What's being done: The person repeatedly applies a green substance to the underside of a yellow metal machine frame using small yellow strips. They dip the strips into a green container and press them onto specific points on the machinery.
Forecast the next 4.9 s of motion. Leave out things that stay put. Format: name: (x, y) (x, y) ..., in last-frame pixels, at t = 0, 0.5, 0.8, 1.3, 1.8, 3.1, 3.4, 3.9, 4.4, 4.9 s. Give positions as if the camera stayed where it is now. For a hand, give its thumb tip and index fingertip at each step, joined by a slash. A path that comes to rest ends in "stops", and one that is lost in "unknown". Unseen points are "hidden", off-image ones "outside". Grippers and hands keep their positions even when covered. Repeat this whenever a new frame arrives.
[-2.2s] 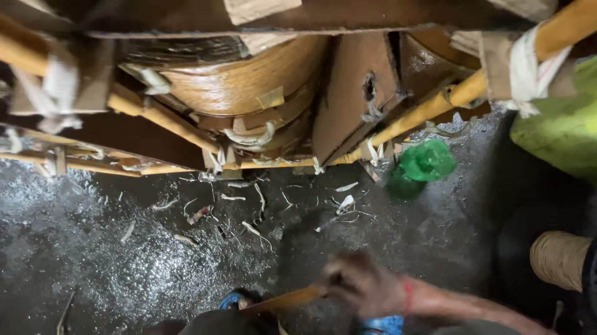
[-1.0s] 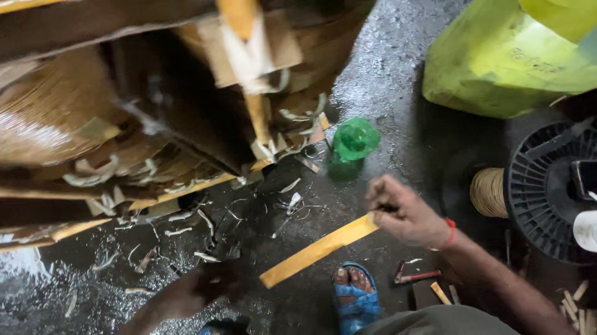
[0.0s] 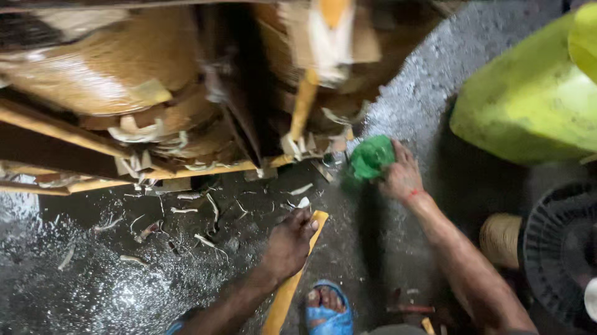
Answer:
long narrow yellow paper strip: (291, 279) (303, 253) (299, 254) (294, 268) (295, 263) (300, 222) (307, 222) (306, 216) (304, 216) (297, 211)
left hand: (313, 222)/(307, 220) (294, 193)/(295, 202) (296, 200)/(295, 203) (304, 222)/(310, 209) (300, 218)/(307, 209) (291, 174)/(294, 166) (289, 174)/(291, 173) (288, 174)/(289, 169) (289, 174)/(294, 168) (284, 176)/(287, 172)
right hand: (365, 177)/(372, 160) (367, 187)/(375, 169) (360, 186)/(367, 161) (318, 213)/(304, 201) (315, 211)/(310, 208) (292, 163)/(293, 165) (295, 165)/(294, 163) (302, 168)/(308, 166) (297, 165)/(298, 163) (301, 166)/(293, 161)

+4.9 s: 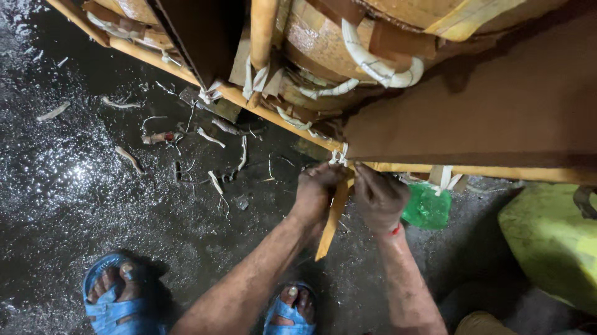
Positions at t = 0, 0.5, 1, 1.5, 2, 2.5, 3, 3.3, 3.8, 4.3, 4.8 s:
long narrow yellow paper strip: (333, 216) (335, 212) (313, 234) (324, 244) (340, 206) (347, 200) (355, 176) (358, 169) (356, 163) (367, 207) (363, 191)
left hand: (341, 172)/(346, 170) (349, 166)/(350, 167) (345, 166)/(349, 166) (348, 171)/(351, 172) (346, 169)/(351, 162) (355, 161)/(358, 156) (351, 175)/(354, 158) (346, 168)/(351, 167) (342, 170)/(333, 172) (362, 191)/(349, 208) (355, 162)/(359, 162)
right hand: (364, 173)/(362, 164) (359, 171)/(360, 161) (354, 165)/(358, 156) (357, 170)/(359, 160) (366, 170)/(361, 162) (371, 178)/(371, 165) (352, 182)/(358, 159) (347, 182)/(351, 158) (367, 181)/(374, 167) (364, 171)/(360, 162) (376, 180)/(378, 169)

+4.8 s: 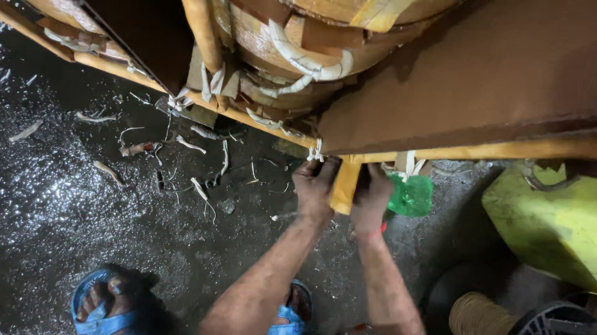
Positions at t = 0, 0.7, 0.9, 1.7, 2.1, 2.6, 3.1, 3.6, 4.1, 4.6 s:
long narrow yellow paper strip: (345, 184) (339, 160) (339, 159) (350, 193) (364, 169) (346, 158) (339, 156) (337, 160) (341, 160) (338, 171)
left hand: (335, 157)/(339, 157) (330, 168)/(334, 166) (330, 163)/(335, 166) (338, 177)/(340, 183) (341, 160)/(345, 168) (340, 156)/(345, 160) (334, 161)/(338, 164) (328, 162)/(335, 163) (332, 163)/(331, 159) (339, 188)/(338, 188)
right hand: (357, 172)/(358, 162) (340, 181)/(338, 179) (339, 182)/(337, 182) (343, 172)/(345, 161) (354, 169)/(352, 168) (348, 182)/(346, 163) (334, 180)/(340, 158) (334, 182)/(341, 172) (338, 177)/(345, 166) (347, 175)/(347, 159)

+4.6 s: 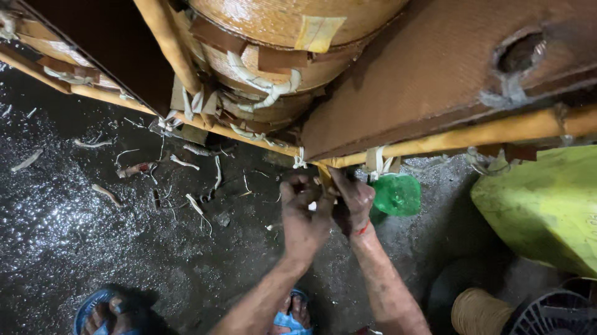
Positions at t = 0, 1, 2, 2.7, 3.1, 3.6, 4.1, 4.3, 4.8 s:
long narrow yellow paper strip: (326, 177) (329, 166) (326, 166) (323, 166) (322, 169) (325, 168) (326, 163) (328, 163) (328, 172)
left hand: (327, 193)/(327, 193) (328, 170)/(328, 172) (323, 171)/(326, 169) (325, 176)/(326, 179) (322, 172)/(331, 174) (332, 172)/(331, 171) (328, 168)/(329, 163) (319, 166)/(328, 164) (316, 174)/(321, 171)
right hand: (336, 181)/(334, 165) (333, 190)/(332, 169) (339, 202)/(335, 202) (330, 182)/(325, 186) (337, 179)/(331, 179) (354, 194)/(351, 190) (374, 213)/(388, 201) (375, 216)/(386, 205) (342, 213)/(352, 188)

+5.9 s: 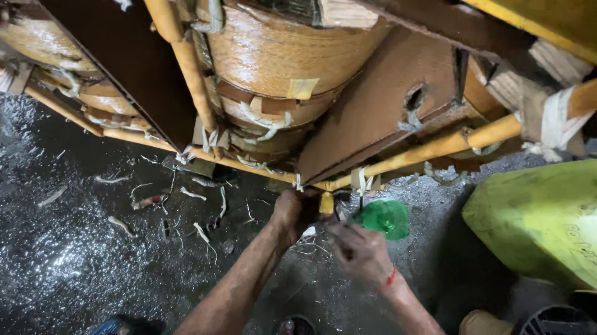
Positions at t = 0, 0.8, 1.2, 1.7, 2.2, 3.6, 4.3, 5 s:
long narrow yellow paper strip: (326, 200) (323, 189) (322, 189) (324, 185) (324, 188) hidden hidden (326, 183)
left hand: (311, 193)/(317, 194) (325, 197)/(327, 192) (320, 202)/(324, 195) (317, 191)/(323, 192) (325, 196)/(326, 193) (226, 198)/(225, 181) outside/(218, 325) outside/(226, 278)
right hand: (331, 231)/(327, 211) (335, 209)/(342, 195) (325, 215)/(321, 194) (333, 202)/(329, 190) (336, 191)/(338, 187) unknown

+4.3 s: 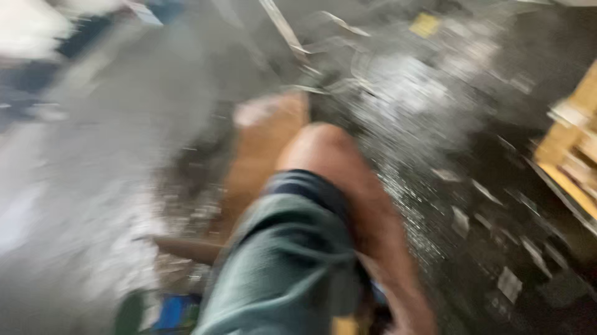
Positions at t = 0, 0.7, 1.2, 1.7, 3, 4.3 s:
wide yellow paper piece: (345, 326) (390, 315) outside outside outside outside
left hand: outside (439, 329)/(526, 333) outside outside outside outside

